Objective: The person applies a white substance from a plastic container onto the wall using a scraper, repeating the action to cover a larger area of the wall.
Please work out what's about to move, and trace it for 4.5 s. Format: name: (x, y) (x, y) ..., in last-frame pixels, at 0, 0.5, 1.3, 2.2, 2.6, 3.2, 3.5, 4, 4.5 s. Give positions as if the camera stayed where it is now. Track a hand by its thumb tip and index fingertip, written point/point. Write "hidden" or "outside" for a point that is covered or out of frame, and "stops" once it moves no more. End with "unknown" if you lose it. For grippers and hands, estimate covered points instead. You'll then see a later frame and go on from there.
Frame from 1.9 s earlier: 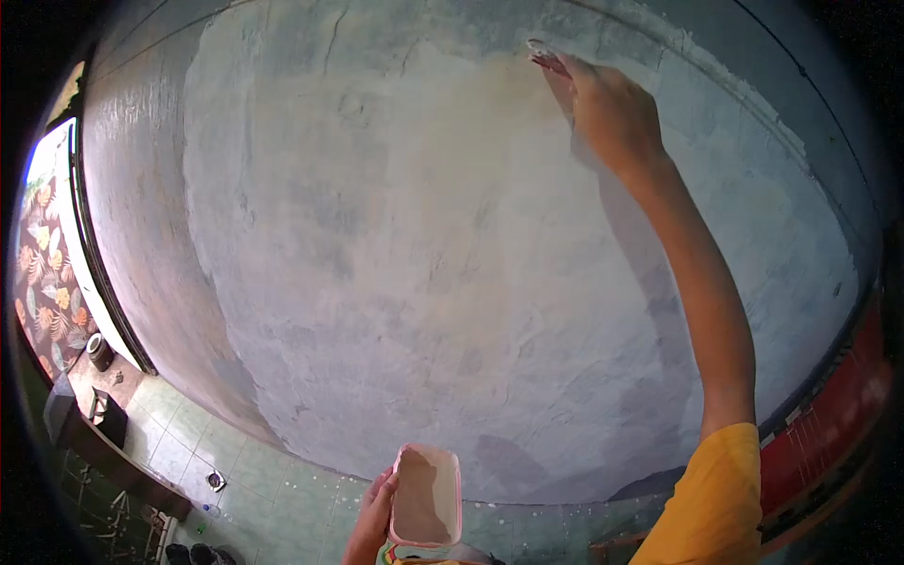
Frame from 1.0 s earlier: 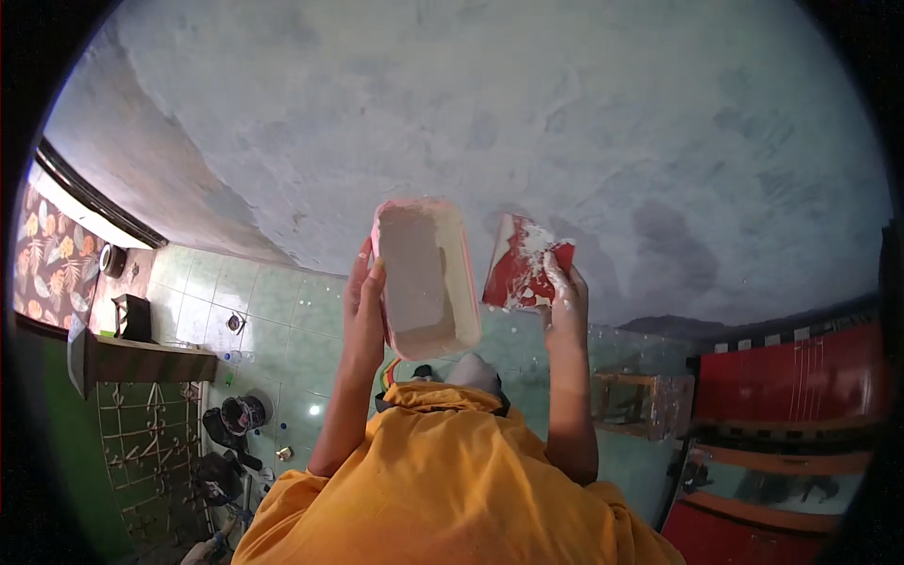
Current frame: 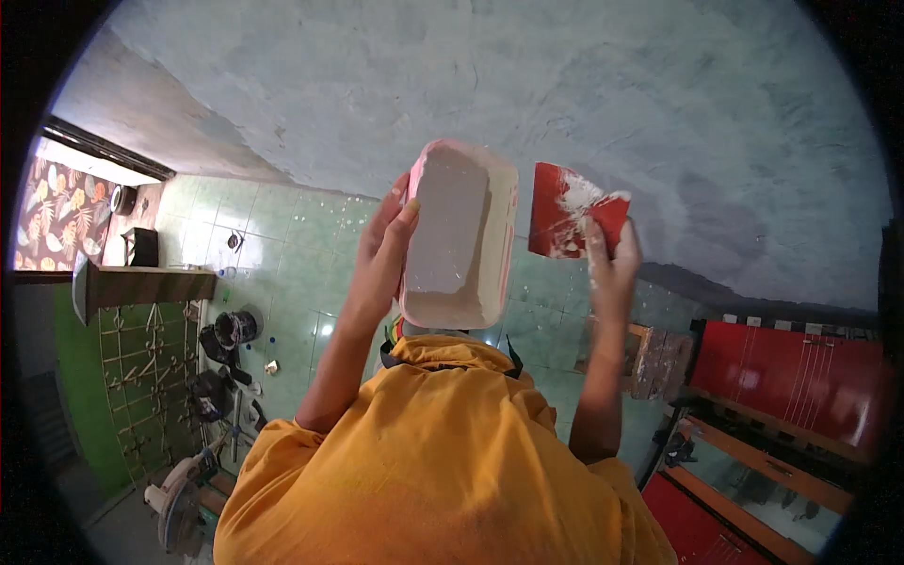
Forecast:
pink plastic container: (459, 236) (485, 259) (396, 194) (321, 154) (318, 175) (309, 194) (278, 196) (245, 169) (226, 169)
red plastic scraper: (575, 213) (558, 279) (426, 165) (312, 143) (333, 162) (386, 179) outside hidden hidden
left hand: (405, 197)/(411, 177) (493, 230)/(460, 186) (369, 190)/(354, 161) (295, 158)/(307, 135) (288, 159)/(302, 142) (264, 183)/(284, 169) (236, 189)/(260, 171) (208, 164)/(233, 145) (192, 160)/(219, 142)
right hand: (592, 218)/(593, 210) (572, 259)/(585, 241) (428, 173)/(442, 155) (306, 154)/(323, 111) (337, 145)/(350, 145) (397, 168)/(401, 167) outside unknown

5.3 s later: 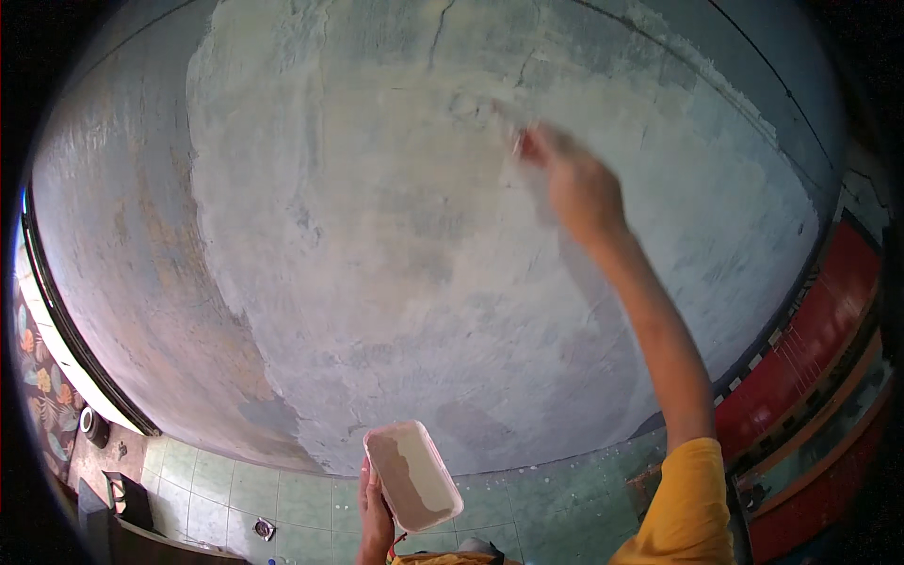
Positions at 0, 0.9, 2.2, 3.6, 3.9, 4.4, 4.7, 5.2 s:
pink plastic container: (412, 476) (408, 485) (421, 488) (408, 497) (403, 485) (422, 486) (420, 482) (417, 490)
red plastic scraper: (524, 138) (501, 281) (490, 442) (446, 535) (462, 491) (615, 118) (525, 204) (533, 108)
left hand: (369, 469)/(371, 453) (366, 478)/(368, 459) (369, 474)/(377, 457) (409, 467)/(409, 470) (378, 458)/(382, 454) (383, 468)/(399, 456) (379, 465)/(393, 453) (375, 475)/(386, 461)
right hand: (552, 157)/(538, 130) (518, 293)/(500, 266) (499, 452)/(499, 444) (446, 518)/(439, 515) (475, 477)/(466, 474) (625, 151)/(626, 124) (530, 226)/(518, 195) (547, 134)/(533, 98)

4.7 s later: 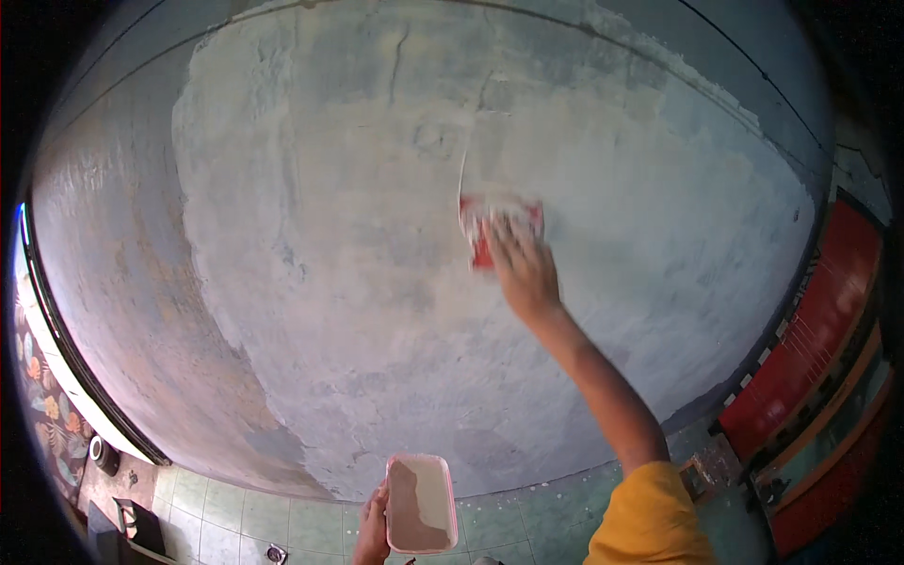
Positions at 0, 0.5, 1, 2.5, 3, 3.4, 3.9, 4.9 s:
pink plastic container: (421, 503) (419, 510) (420, 510) (412, 512) (423, 511) (423, 510) (418, 510) (453, 499)
red plastic scraper: (497, 229) (495, 136) (514, 73) (509, 242) (509, 177) (527, 69) (580, 68) (508, 364)
left hand: (380, 487)/(394, 476) (376, 496)/(388, 484) (380, 497)/(391, 485) (372, 495)/(390, 488) (380, 492)/(398, 485) (380, 491)/(398, 482) (386, 490)/(401, 480) (411, 494)/(415, 479)
right hand: (504, 250)/(489, 221) (511, 159)/(494, 126) (541, 99)/(523, 66) (536, 241)/(514, 222) (529, 190)/(506, 172) (548, 84)/(536, 65) (607, 100)/(588, 75) (515, 359)/(511, 354)

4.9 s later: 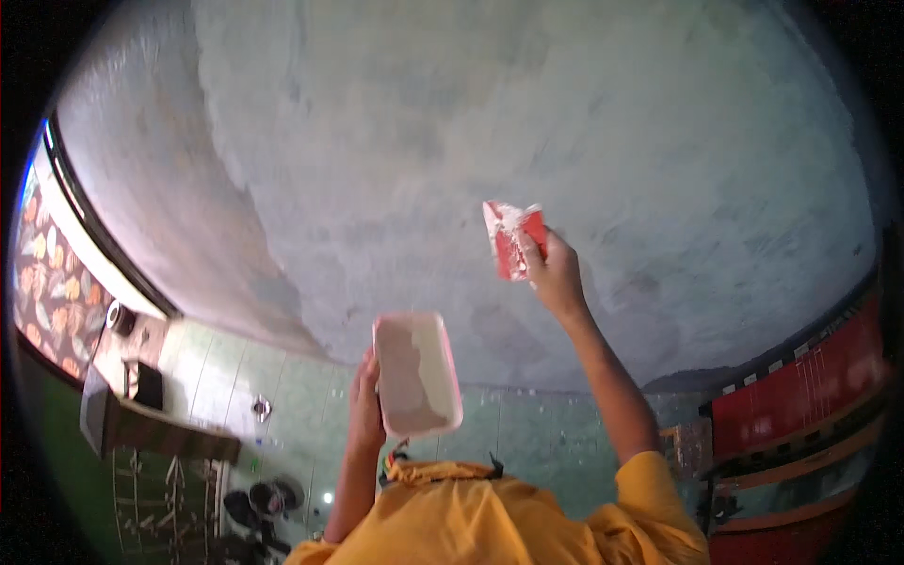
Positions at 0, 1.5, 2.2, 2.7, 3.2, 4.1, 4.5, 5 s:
pink plastic container: (417, 374) (398, 375) (421, 372) (410, 374) (402, 377) (408, 377) (400, 379) (398, 377)
red plastic scraper: (514, 239) (446, 361) (652, 76) (574, 123) (534, 162) (606, 79) (638, 11) (616, 64)
left hand: (372, 358)/(385, 342) (355, 366)/(359, 343) (370, 355)/(395, 341) (361, 365)/(381, 353) (352, 365)/(373, 350) (360, 364)/(381, 350) (355, 366)/(373, 351) (352, 366)/(373, 353)
right hand: (522, 235)/(520, 229) (460, 349)/(463, 347) (650, 99)/(660, 68) (589, 152)/(583, 117) (551, 175)/(541, 150) (621, 102)/(609, 71) (653, 48)/(645, 19) (639, 91)/(626, 62)

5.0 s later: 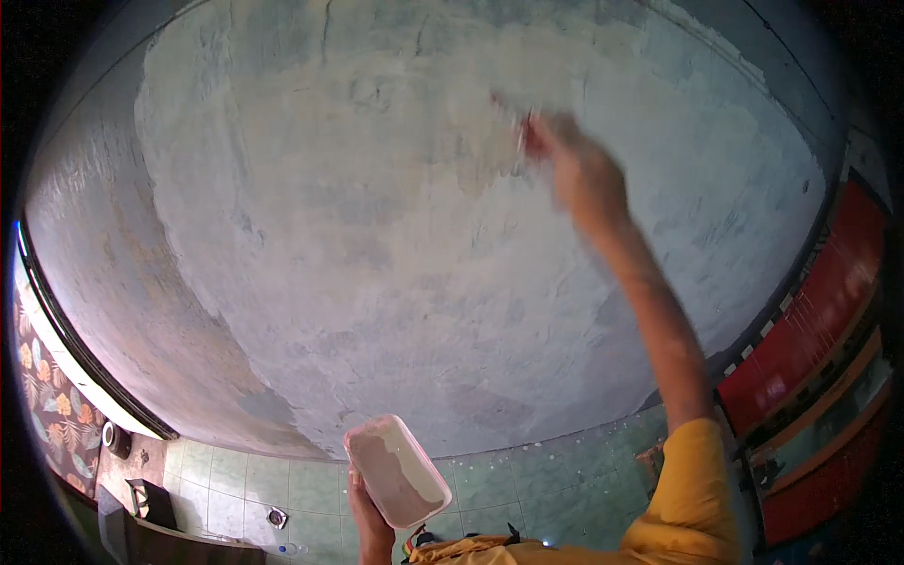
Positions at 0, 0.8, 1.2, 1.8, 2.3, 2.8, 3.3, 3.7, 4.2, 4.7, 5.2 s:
pink plastic container: (397, 470) (406, 469) (419, 469) (430, 478) (401, 468) (389, 467) (394, 465) (409, 474) (396, 485) stops
red plastic scraper: (525, 127) (552, 143) (570, 69) (499, 50) (467, 164) (458, 324) (480, 403) (455, 464) (468, 438) (454, 489) (449, 521)
left hand: (351, 469)/(368, 452) (359, 467)/(373, 449) (375, 467)/(388, 449) (384, 479)/(394, 461) (355, 471)/(364, 452) (344, 463)/(351, 445) (347, 458)/(352, 438) (359, 469)/(370, 453) (361, 461)/(357, 442) (399, 449)/(384, 426) (392, 451)/(395, 448)
right hand: (554, 147)/(535, 121) (567, 166)/(553, 131) (597, 99)/(581, 65) (524, 76)/(514, 51) (491, 185)/(478, 153) (465, 330)/(462, 316) (490, 411)/(484, 405) (448, 471)/(446, 446) (475, 423)/(480, 411) (454, 474)/(450, 462) (448, 501)/(440, 497)

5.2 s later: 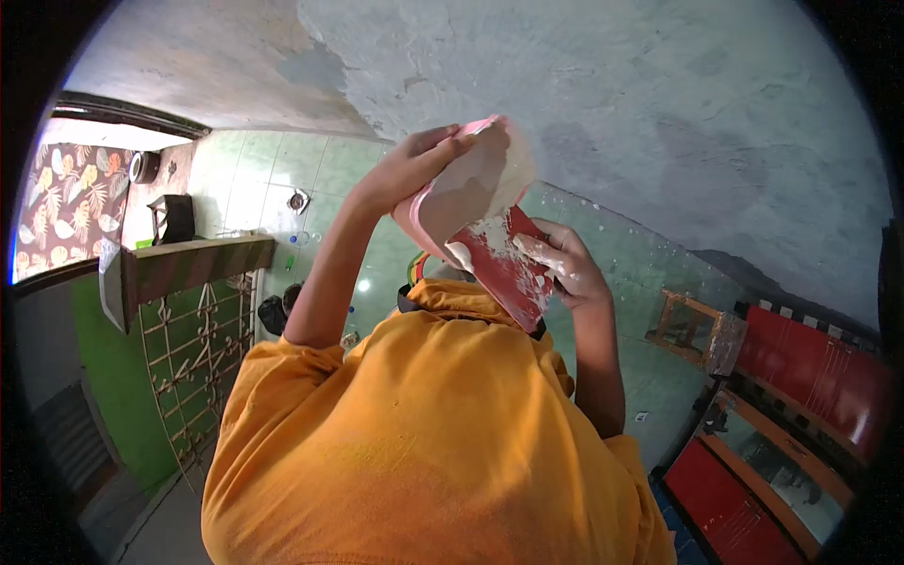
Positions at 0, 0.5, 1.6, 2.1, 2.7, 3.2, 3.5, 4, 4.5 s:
pink plastic container: (466, 186) (486, 189) (470, 198) (478, 193) (474, 201) (474, 195) (475, 199) (471, 199) (517, 194)
red plastic scraper: (504, 264) hidden outside hidden outside outside hidden hidden hidden
left hand: (473, 138)/(473, 137) (441, 148)/(467, 141) (421, 166)/(443, 154) (431, 154)/(452, 148) (430, 163)/(451, 152) (425, 160)/(444, 147) (430, 161)/(448, 149) (426, 162)/(441, 149) (475, 155)/(490, 145)

